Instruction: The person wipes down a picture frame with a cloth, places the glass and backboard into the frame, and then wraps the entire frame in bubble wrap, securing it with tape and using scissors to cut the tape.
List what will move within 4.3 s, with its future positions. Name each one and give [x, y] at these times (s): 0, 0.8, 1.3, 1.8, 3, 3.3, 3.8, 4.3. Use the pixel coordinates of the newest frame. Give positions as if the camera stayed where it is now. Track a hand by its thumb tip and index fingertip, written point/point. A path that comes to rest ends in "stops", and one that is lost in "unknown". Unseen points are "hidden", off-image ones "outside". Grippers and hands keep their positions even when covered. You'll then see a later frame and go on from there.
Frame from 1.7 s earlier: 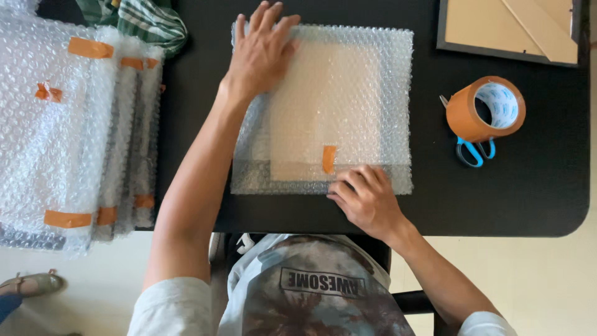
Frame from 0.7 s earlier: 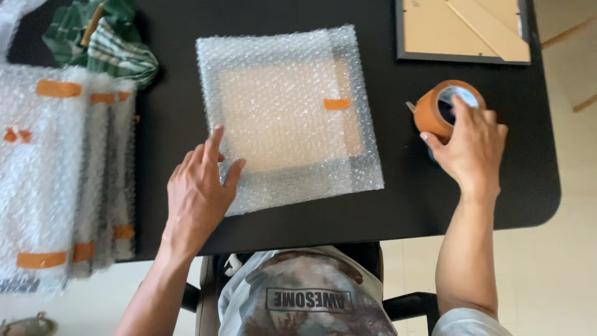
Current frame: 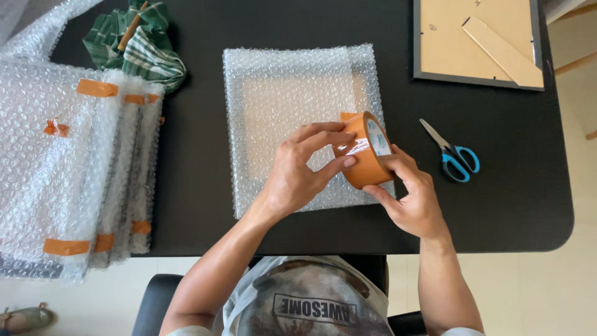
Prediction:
roll of orange packing tape: [366, 149] [348, 164] [385, 156] [409, 144] [426, 153] [426, 159] stops
blue-handled scissors: [450, 152] [450, 152] [450, 152] [457, 156] [491, 161] [473, 152] [473, 155] [489, 167]
left hand: [354, 160]/[353, 138] [328, 137]/[326, 141] [367, 116]/[364, 114] [408, 107]/[406, 109] [426, 151]/[439, 123] [429, 157]/[444, 131] [432, 155]/[449, 130] [430, 157]/[453, 127]
right hand: [365, 188]/[375, 170] [353, 190]/[357, 172] [375, 167]/[388, 154] [460, 168]/[464, 160] [484, 193]/[491, 147] [468, 182]/[471, 142] [474, 173]/[470, 145] [495, 186]/[503, 169]

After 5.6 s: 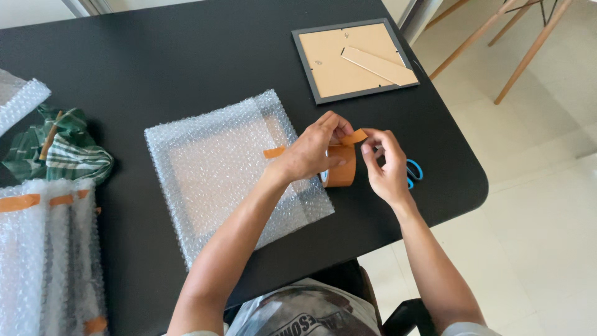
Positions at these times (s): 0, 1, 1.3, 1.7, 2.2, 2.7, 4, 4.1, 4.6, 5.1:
roll of orange packing tape: [339, 165] [352, 146] [355, 137] stops
strip of orange tape: [354, 137] [329, 138] [263, 175] [242, 199] [211, 250] [197, 221] [195, 235] stops
left hand: [343, 163]/[349, 133] [330, 165]/[327, 134] [262, 188]/[261, 159] [199, 234]/[190, 197] [184, 259]/[184, 256] [195, 261]/[193, 254] [192, 243]/[190, 240] [191, 242]/[189, 240] [186, 243]/[181, 235] [199, 246]/[188, 236]
right hand: [364, 146]/[364, 139] [344, 163]/[361, 124] [315, 174]/[321, 135] [245, 198]/[248, 192] [225, 261]/[202, 251] [216, 246]/[197, 227] [200, 250]/[196, 235] [200, 249]/[194, 233] [195, 227]/[193, 210] [204, 217]/[201, 207]

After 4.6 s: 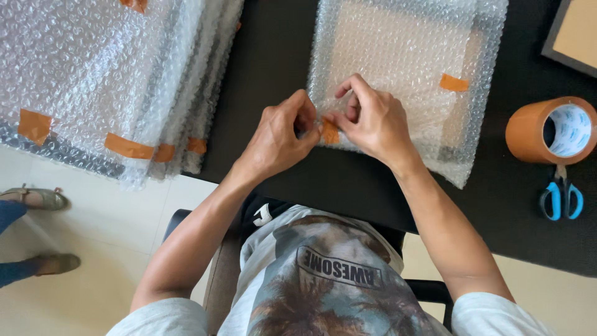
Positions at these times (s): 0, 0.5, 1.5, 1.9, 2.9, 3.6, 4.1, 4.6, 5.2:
roll of orange packing tape: [550, 130] [550, 130] [550, 130] [556, 130] [562, 175] [545, 177] [543, 166] [545, 146] [516, 135]
blue-handled scissors: [561, 184] [561, 184] [561, 184] [561, 184] [561, 184] [561, 184] [561, 184] [561, 184] [566, 198]
strip of orange tape: [329, 131] [332, 129] [345, 132] stops
left hand: [321, 130]/[320, 118] [331, 142]/[325, 123] [431, 169]/[426, 161] [496, 150]/[516, 121] outside outside/[589, 145] [569, 147]/[574, 140] [527, 130]/[542, 120] [575, 119]/[581, 123]
right hand: [329, 117]/[340, 97] [358, 116]/[360, 102] [458, 170]/[463, 168] [544, 148]/[563, 141] [570, 200]/[583, 192] [572, 191]/[580, 182] [554, 174]/[570, 166] [551, 163]/[572, 160] [554, 214]/[580, 204]

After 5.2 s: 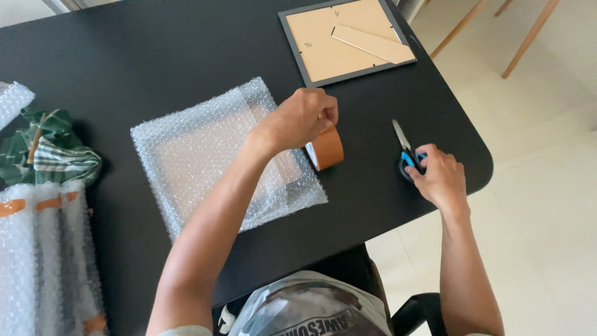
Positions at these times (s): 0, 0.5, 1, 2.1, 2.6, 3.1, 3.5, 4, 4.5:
roll of orange packing tape: [324, 147] [326, 149] [328, 152] [331, 139] [333, 142] [332, 145] [330, 146] [329, 144] [332, 138]
blue-handled scissors: [408, 154] [394, 152] [365, 142] [399, 126] [404, 150] stops
strip of orange tape: hidden hidden hidden [322, 101] [320, 102] [317, 102] [322, 95] [317, 100] [272, 135]
left hand: [328, 123]/[333, 123] [340, 123]/[345, 124] [343, 125]/[347, 127] [335, 140]/[326, 97] [339, 143]/[324, 101] [337, 144]/[319, 101] [334, 122]/[317, 85] [325, 121]/[314, 91] [273, 153]/[264, 128]
right hand: [410, 170]/[418, 152] [394, 175]/[397, 136] [366, 166]/[365, 132] [381, 145]/[411, 133] [350, 134]/[344, 122] [335, 129]/[337, 123] [334, 131]/[337, 128] [333, 131]/[336, 127] [321, 143]/[366, 102]

